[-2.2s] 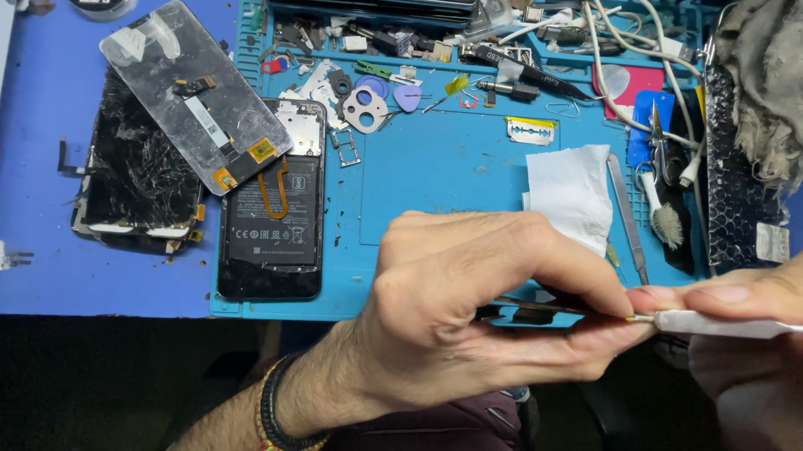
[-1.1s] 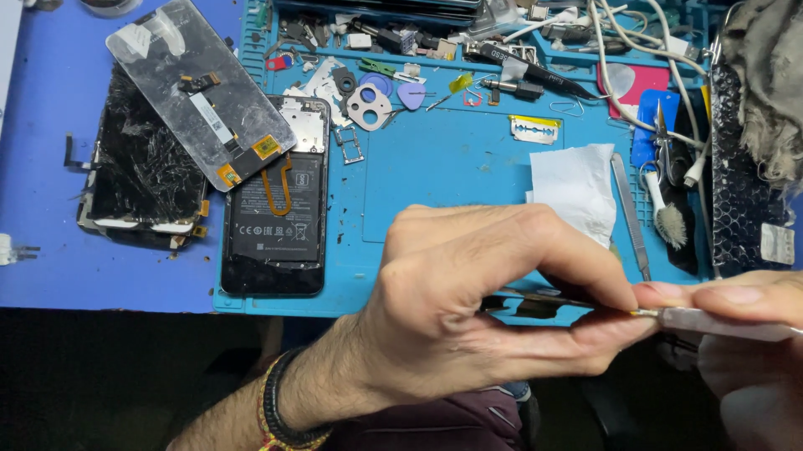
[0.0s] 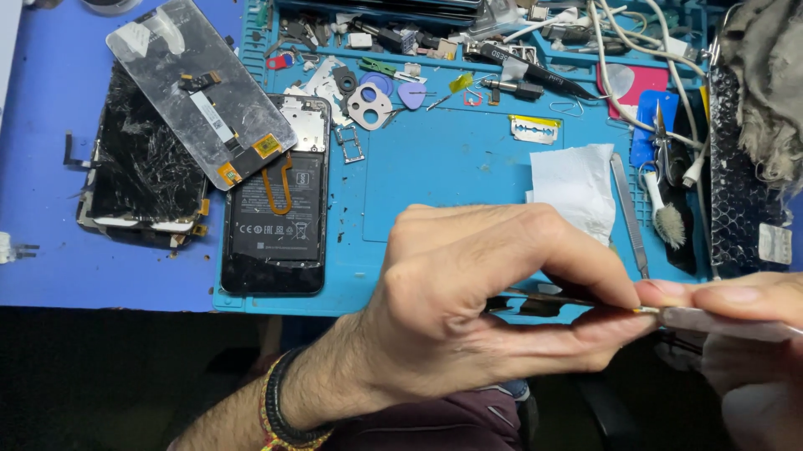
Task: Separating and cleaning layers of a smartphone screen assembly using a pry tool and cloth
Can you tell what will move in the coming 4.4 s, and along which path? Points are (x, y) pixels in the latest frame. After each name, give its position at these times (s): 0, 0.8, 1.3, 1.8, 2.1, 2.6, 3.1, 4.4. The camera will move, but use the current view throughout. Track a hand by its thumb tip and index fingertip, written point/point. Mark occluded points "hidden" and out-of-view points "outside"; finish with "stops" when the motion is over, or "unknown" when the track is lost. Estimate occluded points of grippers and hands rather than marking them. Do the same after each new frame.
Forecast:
flat metal pry tool: (778, 331) (780, 321) (777, 327) (778, 328) (780, 323) (784, 319) (757, 315) (774, 323)
right hand: (792, 377)/(727, 295) outside/(727, 291) (789, 346)/(728, 290) (795, 332)/(718, 279) outside/(732, 288) (785, 364)/(731, 280) (797, 321)/(704, 284) (761, 379)/(718, 284)

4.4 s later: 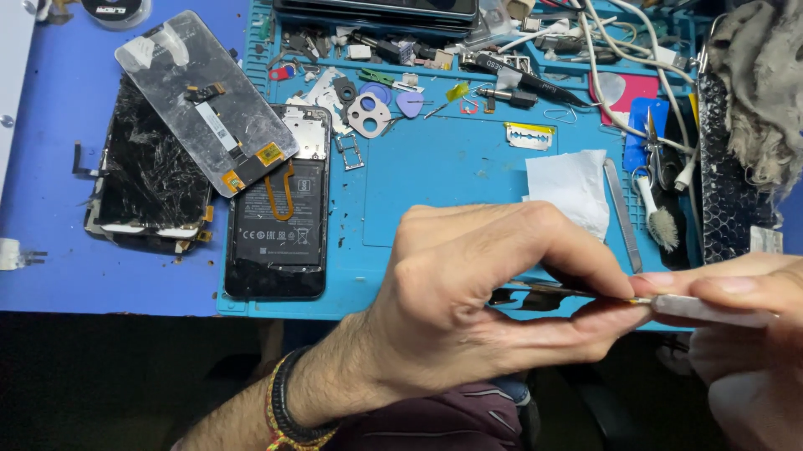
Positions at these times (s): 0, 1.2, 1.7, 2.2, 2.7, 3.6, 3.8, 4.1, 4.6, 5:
thin phone screen assembly: (557, 292) (561, 279) (589, 277) (600, 283) (596, 289) (587, 284) stops
flat metal pry tool: (762, 319) (720, 300) (681, 291) (699, 300) (707, 300) stops
left hand: (642, 309)/(619, 284) (633, 287)/(617, 254) (662, 282)/(636, 254) (667, 296)/(647, 263) (665, 299)/(642, 272) (666, 306)/(646, 270) (666, 301)/(645, 266) (666, 299)/(650, 267) (665, 297)/(645, 263) (663, 293)/(651, 261)
right hand: (751, 374)/(708, 282) (707, 276)/(712, 282) (733, 293)/(726, 275) (749, 298)/(740, 285) (757, 300)/(755, 293) (772, 295)/(758, 292) (754, 292)/(751, 295) (777, 295)/(755, 294) (747, 286)/(752, 298) (756, 292)/(751, 298)

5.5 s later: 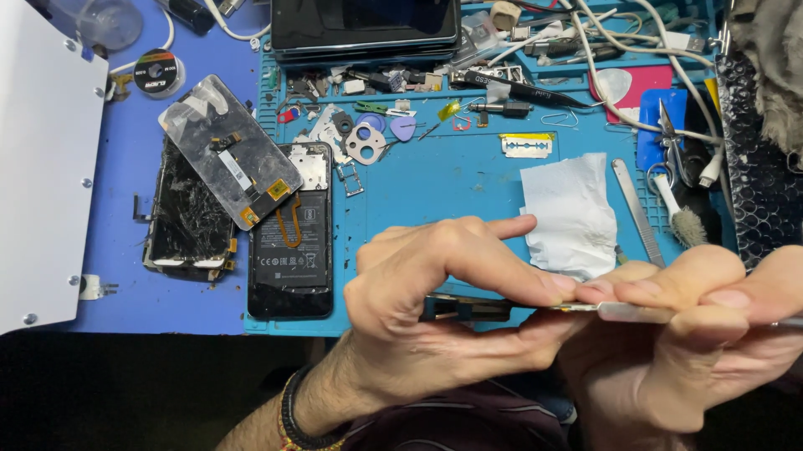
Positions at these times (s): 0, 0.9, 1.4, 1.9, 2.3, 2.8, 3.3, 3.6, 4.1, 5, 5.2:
thin phone screen assembly: (504, 303) (500, 309) (503, 308) (502, 309) (501, 309) (508, 307) (502, 311) (503, 313) (502, 307) (385, 283) (388, 286)
flat metal pry tool: (668, 316) (663, 323) (669, 321) (665, 326) (668, 327) (672, 323) (667, 330) (671, 328) (670, 328) (618, 329) (618, 337)
left hand: (586, 319)/(552, 285) (586, 327)/(551, 289) (585, 329)/(550, 290) (582, 334)/(548, 290) (583, 335)/(550, 291) (587, 329)/(553, 289) (585, 335)/(549, 290) (585, 336)/(550, 293) (586, 324)/(549, 287) (453, 318)/(403, 270) (462, 318)/(414, 276)
right hand: (710, 311)/(723, 314) (700, 322)/(723, 307) (716, 315)/(723, 318) (711, 336)/(726, 313) (721, 339)/(725, 317) (720, 326)/(722, 318) (720, 335)/(715, 310) (713, 322)/(725, 317) (711, 326)/(726, 320) (667, 345)/(600, 294) (670, 358)/(586, 296)

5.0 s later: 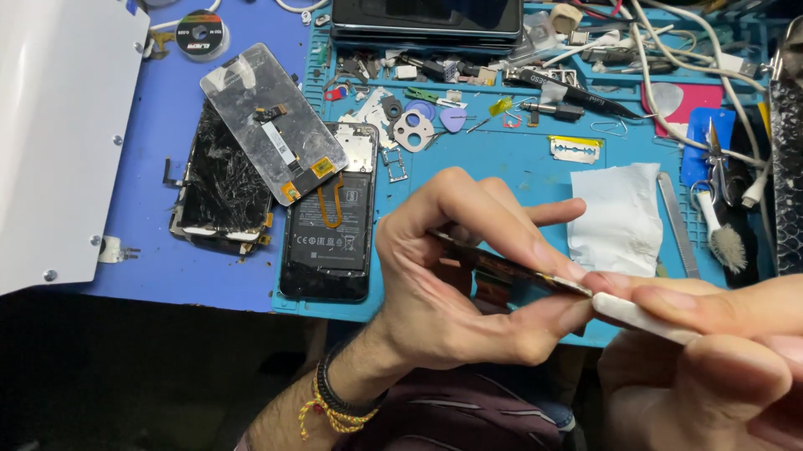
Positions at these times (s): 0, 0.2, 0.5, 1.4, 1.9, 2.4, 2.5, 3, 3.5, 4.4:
thin phone screen assembly: (508, 267) (511, 269) (519, 283) (553, 306) (560, 304) (571, 308) (577, 309) (623, 285) (600, 259) (610, 279)
flat metal pry tool: (688, 337) (702, 344) (704, 358) (733, 377) (777, 343) outside hidden hidden hidden outside
left hand: (587, 307)/(536, 254) (598, 308)/(549, 261) (620, 327)/(562, 280) (653, 347)/(594, 302) (657, 344)/(608, 301) (655, 347)/(620, 302) (660, 350)/(632, 300) (721, 332)/(710, 306) (683, 297)/(665, 260) (692, 310)/(673, 274)
right hand: (745, 356)/(666, 301) (771, 368)/(660, 301) (775, 359)/(663, 314) (791, 385)/(683, 329) outside/(753, 327) (672, 359)/(635, 281) (673, 347)/(639, 296) (713, 311)/(701, 302) (768, 266)/(752, 262) (725, 292)/(708, 292)

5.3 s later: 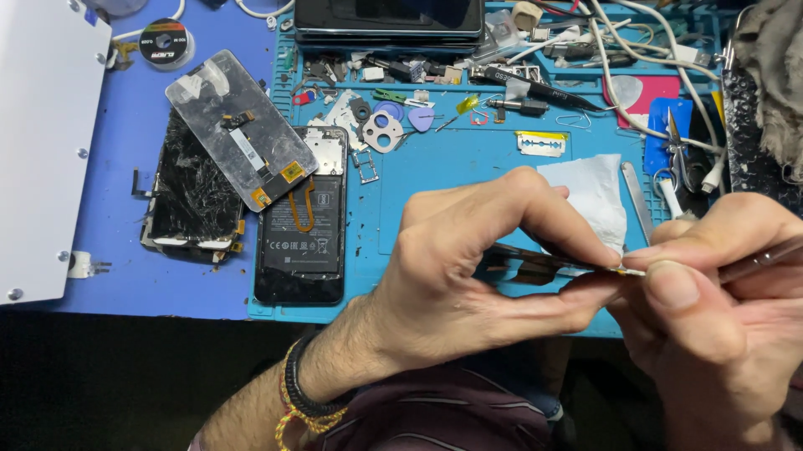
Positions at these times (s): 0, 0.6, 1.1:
thin phone screen assembly: (555, 262) (554, 262) (538, 262)
left hand: (625, 293)/(605, 254) (622, 301)/(595, 245) (576, 342)/(540, 180)
right hand: (660, 271)/(651, 277) (659, 277)/(647, 280) (656, 263)/(662, 254)

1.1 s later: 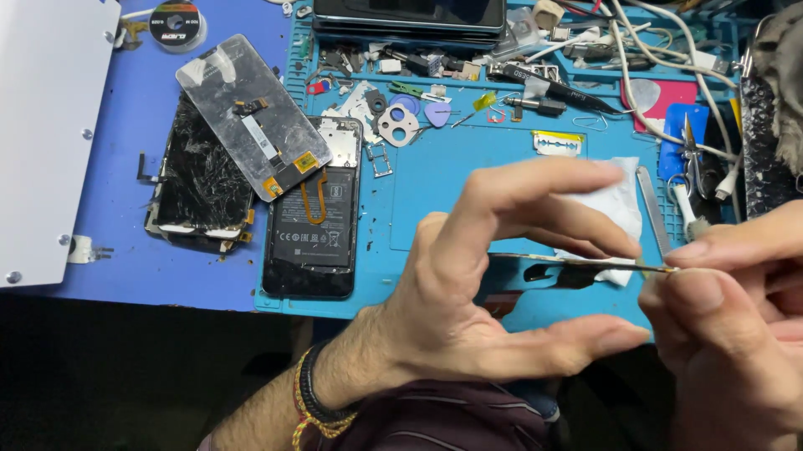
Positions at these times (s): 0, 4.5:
thin phone screen assembly: (571, 263) (514, 260)
left hand: (626, 346)/(593, 179) (553, 271)/(541, 251)
right hand: (688, 269)/(691, 260) (720, 294)/(670, 243)

